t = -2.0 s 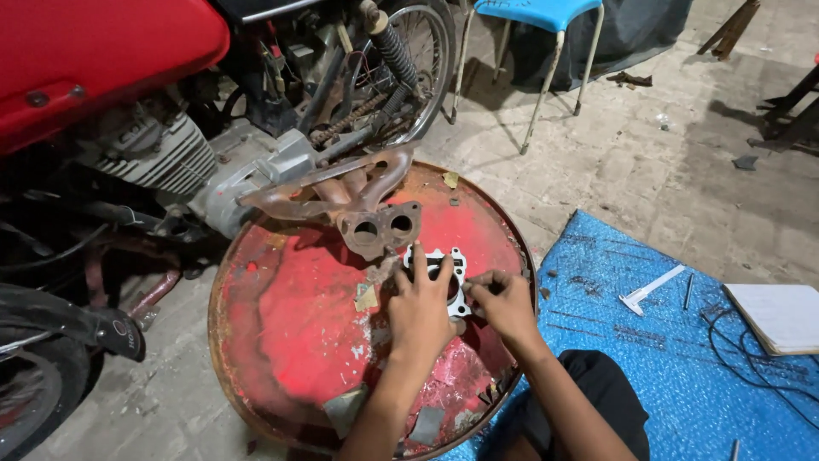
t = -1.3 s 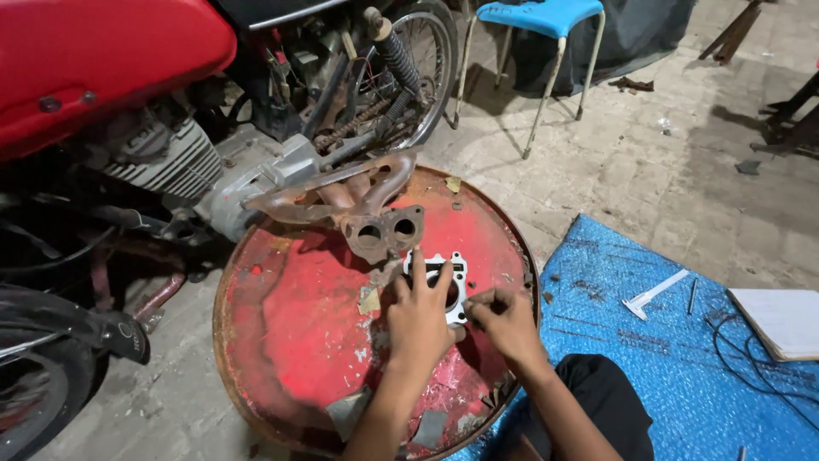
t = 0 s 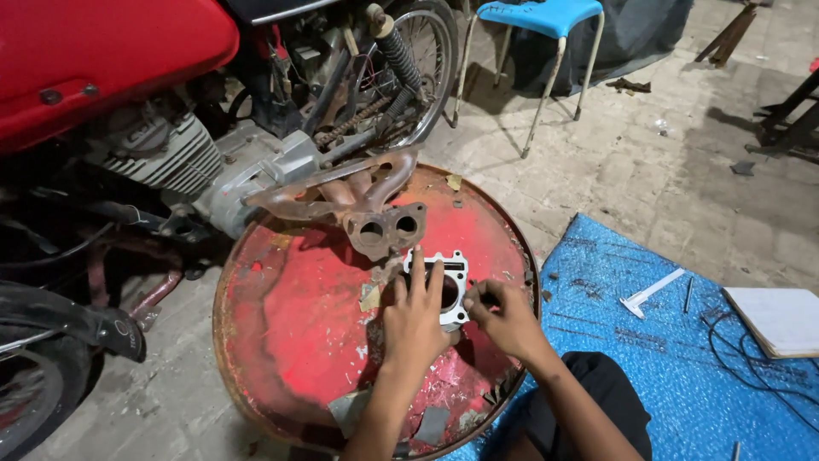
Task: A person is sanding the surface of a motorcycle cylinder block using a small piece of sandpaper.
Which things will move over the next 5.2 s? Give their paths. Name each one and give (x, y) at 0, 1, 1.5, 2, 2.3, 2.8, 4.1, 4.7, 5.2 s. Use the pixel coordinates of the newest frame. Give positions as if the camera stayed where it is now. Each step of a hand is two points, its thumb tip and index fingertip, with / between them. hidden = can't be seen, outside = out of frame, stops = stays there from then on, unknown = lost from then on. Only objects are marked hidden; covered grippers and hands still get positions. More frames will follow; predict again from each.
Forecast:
small piece of sandpaper: (466, 301) (464, 298) (466, 296) (465, 292) (464, 279) (465, 286) (458, 286) stops
right hand: (468, 301)/(464, 299) (466, 300)/(465, 304) (467, 298)/(467, 297) (463, 292)/(467, 292) (462, 278)/(465, 278) (465, 288)/(468, 291) (461, 288)/(458, 287) (456, 283)/(462, 256) (454, 284)/(458, 259)

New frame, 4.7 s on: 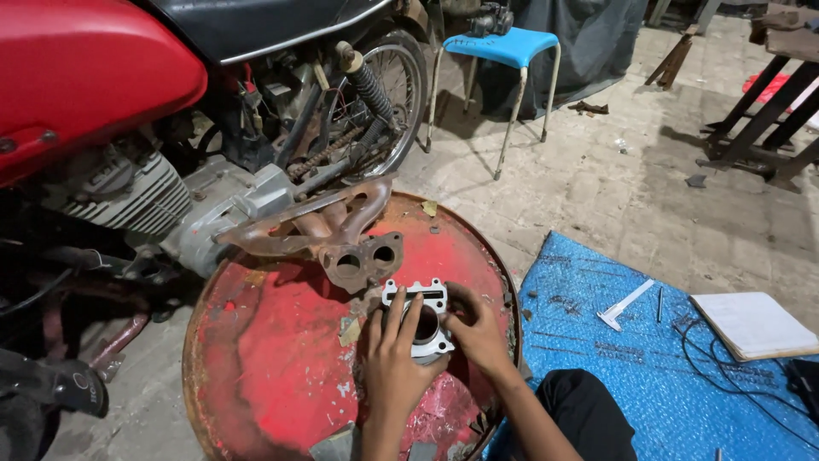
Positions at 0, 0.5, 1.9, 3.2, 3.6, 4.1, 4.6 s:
small piece of sandpaper: (443, 315) (441, 316) (432, 299) (449, 322) (453, 326) (449, 319) (449, 326)
right hand: (439, 310)/(443, 282) (437, 312)/(440, 285) (434, 297)/(441, 289) (446, 318)/(441, 296) (452, 320)/(460, 341) (446, 319)/(461, 343) (446, 325)/(460, 348)

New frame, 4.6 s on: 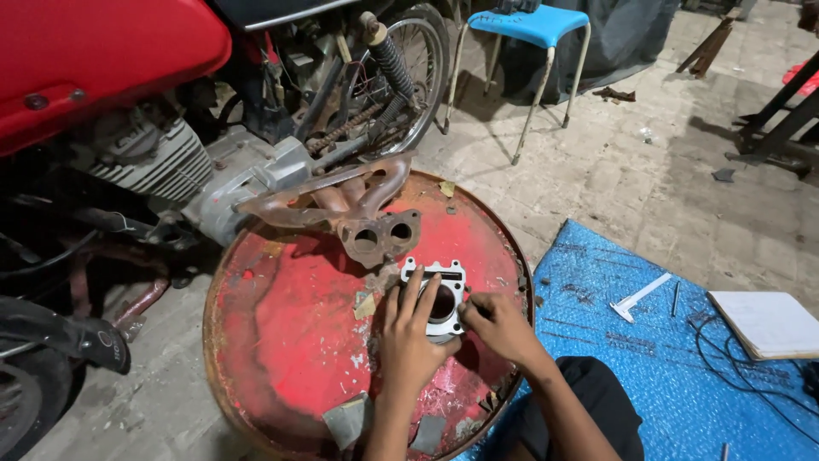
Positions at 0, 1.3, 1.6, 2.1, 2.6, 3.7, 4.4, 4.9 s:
small piece of sandpaper: (463, 306) (480, 319) (476, 322) (470, 340) (471, 326) stops
right hand: (460, 305)/(473, 328) (485, 324)/(495, 353) (476, 327)/(483, 353) (477, 340)/(486, 351) (476, 327)/(472, 323) (474, 330)/(467, 330) (482, 332)/(479, 328) (473, 334)/(471, 337)

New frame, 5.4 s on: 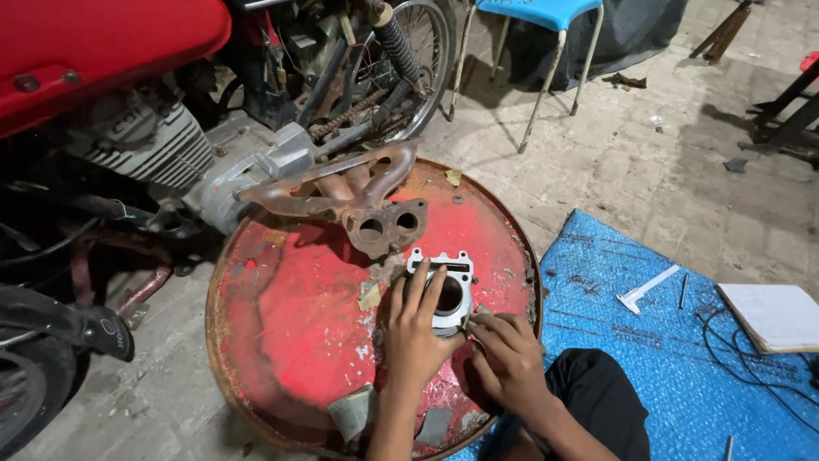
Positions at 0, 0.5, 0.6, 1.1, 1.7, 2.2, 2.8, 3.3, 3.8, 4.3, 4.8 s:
left hand: (467, 328)/(445, 269) (467, 330)/(443, 269) (468, 330)/(443, 269) (465, 334)/(443, 269) (467, 333)/(443, 270) (464, 340)/(447, 270) (469, 338)/(448, 271) (466, 339)/(449, 270) (463, 334)/(450, 270) (455, 341)/(447, 270) (455, 337)/(447, 268)
right hand: (473, 344)/(469, 325) (471, 324)/(474, 322) (472, 325)/(474, 316) (464, 318)/(476, 348) (468, 312)/(482, 344) (469, 321)/(474, 348) (468, 320)/(471, 350) (473, 323)/(475, 347) (475, 327)/(476, 341) (464, 323)/(478, 332) (458, 317)/(487, 330)

